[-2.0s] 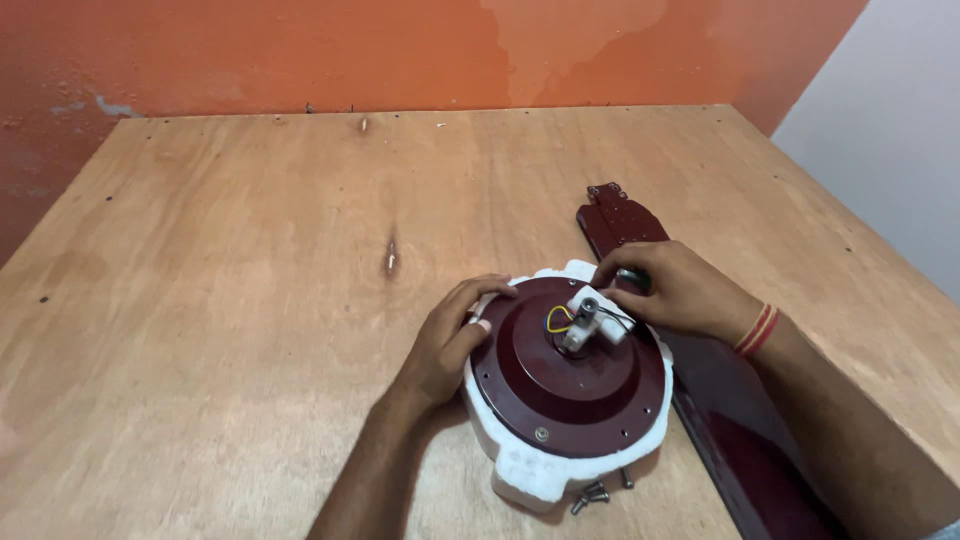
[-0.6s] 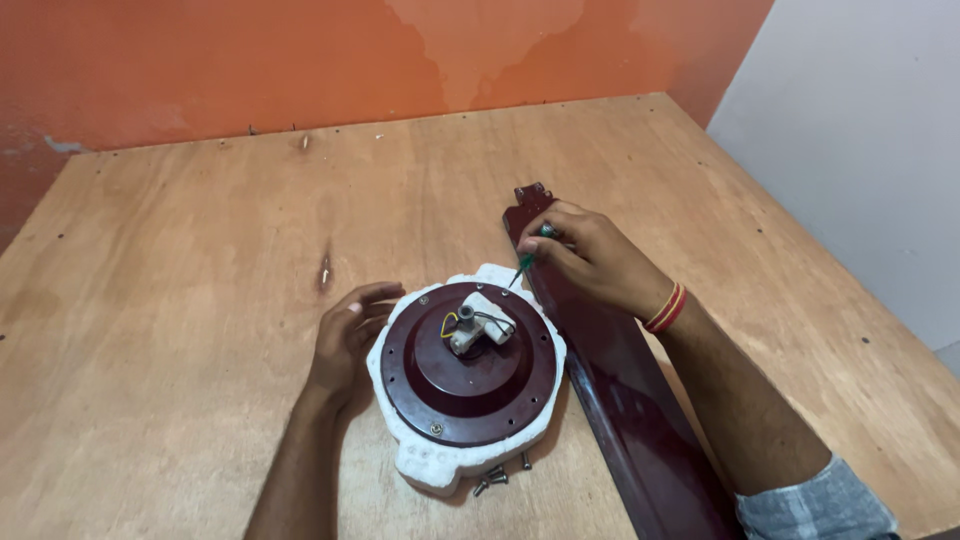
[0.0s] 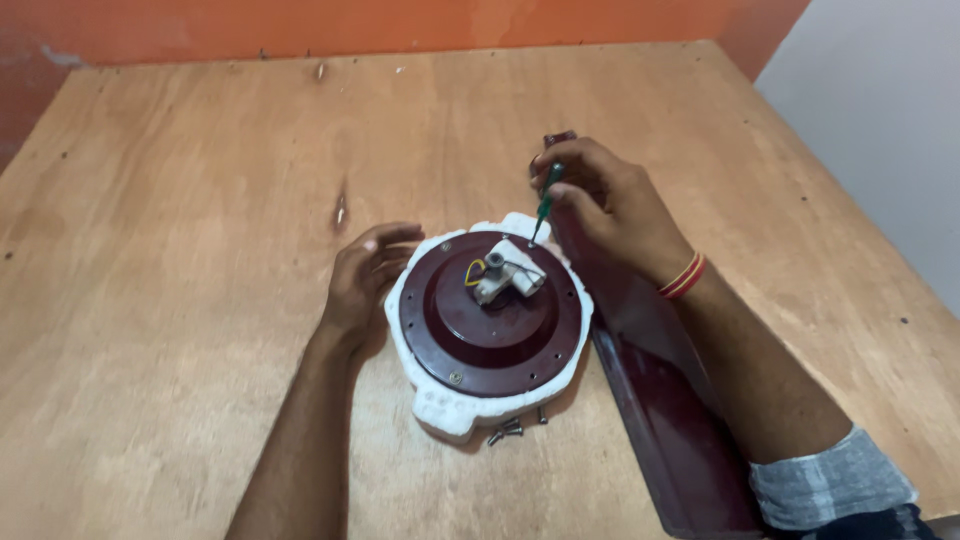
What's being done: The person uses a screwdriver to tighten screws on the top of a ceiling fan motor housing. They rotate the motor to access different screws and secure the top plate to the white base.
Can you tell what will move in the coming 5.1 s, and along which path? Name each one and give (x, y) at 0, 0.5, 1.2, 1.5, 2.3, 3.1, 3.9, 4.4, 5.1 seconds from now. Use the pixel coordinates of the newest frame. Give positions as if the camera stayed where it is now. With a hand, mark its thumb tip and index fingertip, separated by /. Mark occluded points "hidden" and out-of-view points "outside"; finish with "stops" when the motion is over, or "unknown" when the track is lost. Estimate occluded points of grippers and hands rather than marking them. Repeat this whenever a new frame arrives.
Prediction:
green-handled screwdriver: (546, 202) (544, 200) (548, 196) (552, 201) (552, 195) (557, 227) (551, 235) stops
right hand: (553, 193)/(542, 164) (549, 187)/(537, 159) (548, 189)/(537, 153) (563, 187)/(539, 153) (570, 182)/(552, 130) (541, 236)/(538, 221) (544, 247)/(526, 237) stops

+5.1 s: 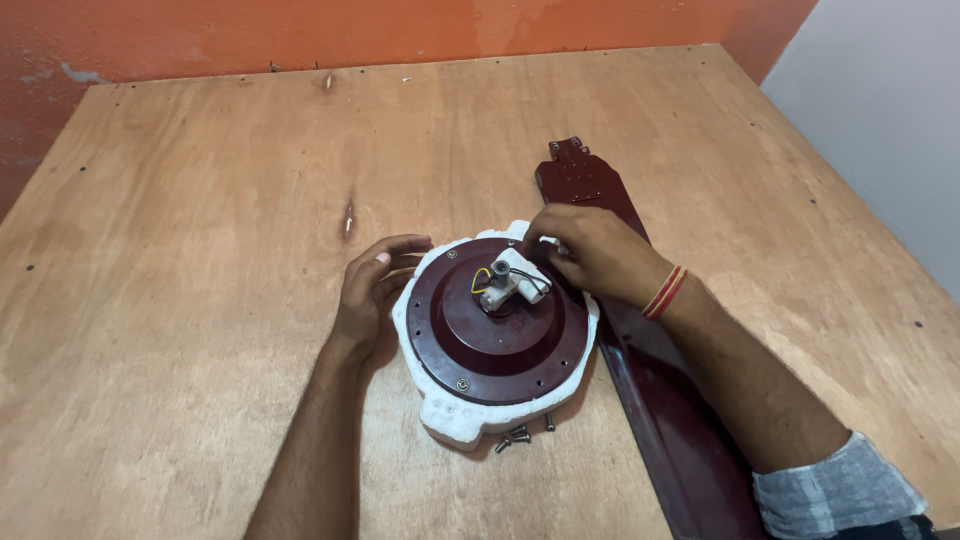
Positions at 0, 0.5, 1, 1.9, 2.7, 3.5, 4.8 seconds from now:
green-handled screwdriver: (552, 243) (605, 409) (648, 391) (556, 187) (535, 203) stops
right hand: (549, 255)/(532, 246) (583, 440)/(573, 415) (549, 427)/(551, 418) (564, 180)/(550, 150) (530, 207)/(514, 180) (532, 198)/(520, 170) (534, 190)/(525, 163)

